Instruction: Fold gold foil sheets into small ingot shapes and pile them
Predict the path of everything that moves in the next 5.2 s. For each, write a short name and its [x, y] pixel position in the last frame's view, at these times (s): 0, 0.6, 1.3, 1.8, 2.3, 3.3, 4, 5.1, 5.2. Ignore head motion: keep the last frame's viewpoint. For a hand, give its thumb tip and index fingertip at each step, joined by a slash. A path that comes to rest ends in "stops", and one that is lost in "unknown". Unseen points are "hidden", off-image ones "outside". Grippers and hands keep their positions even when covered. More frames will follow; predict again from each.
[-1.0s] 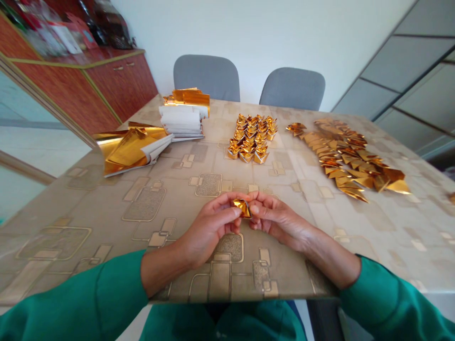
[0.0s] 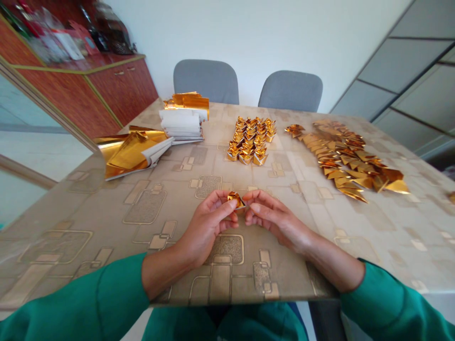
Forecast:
small gold foil ingot: [237, 200] [251, 208] [252, 218] [254, 220] [247, 202] [278, 150] [272, 139] hidden hidden
left hand: [241, 202]/[234, 200] [250, 212]/[243, 209] [254, 221]/[247, 212] [255, 224]/[248, 215] [246, 208]/[239, 197] [243, 213]/[245, 205] [243, 214]/[246, 208] [143, 163]/[134, 149] [137, 160]/[131, 151]
right hand: [249, 208]/[245, 203] [251, 202]/[246, 203] [250, 214]/[251, 206] [253, 217]/[249, 209] [246, 215]/[245, 199] [283, 153]/[276, 147] [269, 144]/[272, 134] [264, 186]/[260, 183] [263, 188]/[259, 184]

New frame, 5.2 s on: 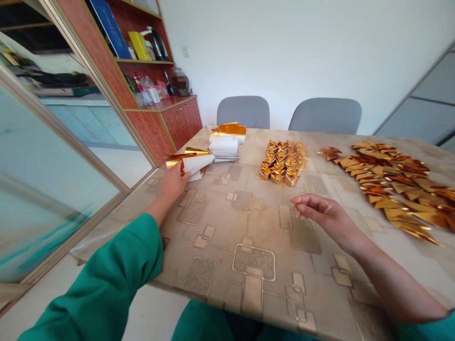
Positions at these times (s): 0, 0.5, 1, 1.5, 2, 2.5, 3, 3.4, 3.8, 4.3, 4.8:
gold foil sheet with white back: [191, 162] [190, 163] [179, 149] [272, 186] [274, 224] [278, 219] [281, 219] [280, 217] stops
left hand: [190, 173]/[186, 166] [187, 171]/[182, 179] [179, 155]/[177, 156] [274, 191]/[271, 183] [249, 241]/[251, 226] [261, 230]/[262, 231] [263, 218]/[268, 214] [276, 259]/[282, 231] [274, 258]/[282, 228] [273, 257]/[281, 228] [272, 254]/[280, 231]
right hand: [296, 206]/[292, 203] [296, 210]/[291, 207] [295, 211]/[289, 208] [285, 218]/[295, 185] [297, 242]/[283, 227] [307, 242]/[293, 237] [298, 220]/[300, 226] [296, 217]/[299, 223] [297, 215]/[303, 224] [296, 214]/[304, 222] [290, 228]/[285, 225]

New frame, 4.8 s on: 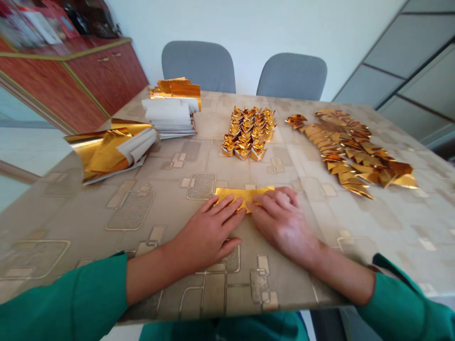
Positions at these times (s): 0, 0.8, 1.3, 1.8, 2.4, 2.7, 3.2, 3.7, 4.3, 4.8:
left hand: [238, 241]/[246, 213] [210, 242]/[225, 214] [211, 227]/[223, 213] [219, 210]/[221, 212] [221, 224]/[219, 225] [216, 218]/[213, 221] [218, 217]/[211, 219] [221, 234]/[232, 221] [223, 239]/[228, 222] [223, 240]/[232, 225]
right hand: [256, 211]/[251, 208] [261, 229]/[258, 219] [249, 229]/[249, 217] [262, 218]/[261, 213] [239, 225]/[244, 228] [239, 216]/[248, 224] [240, 212]/[247, 219] [240, 212]/[247, 219] [241, 213]/[247, 215] [254, 232]/[247, 225]

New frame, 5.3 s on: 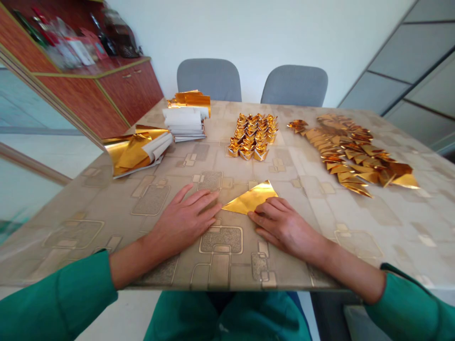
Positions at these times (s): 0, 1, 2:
gold foil sheet with white back: [251, 199] [238, 205] [238, 205]
left hand: [213, 215]/[221, 208] [236, 237]/[241, 218] [238, 196]/[241, 199]
right hand: [255, 229]/[249, 217] [245, 207]/[238, 200] [242, 221]/[236, 217]

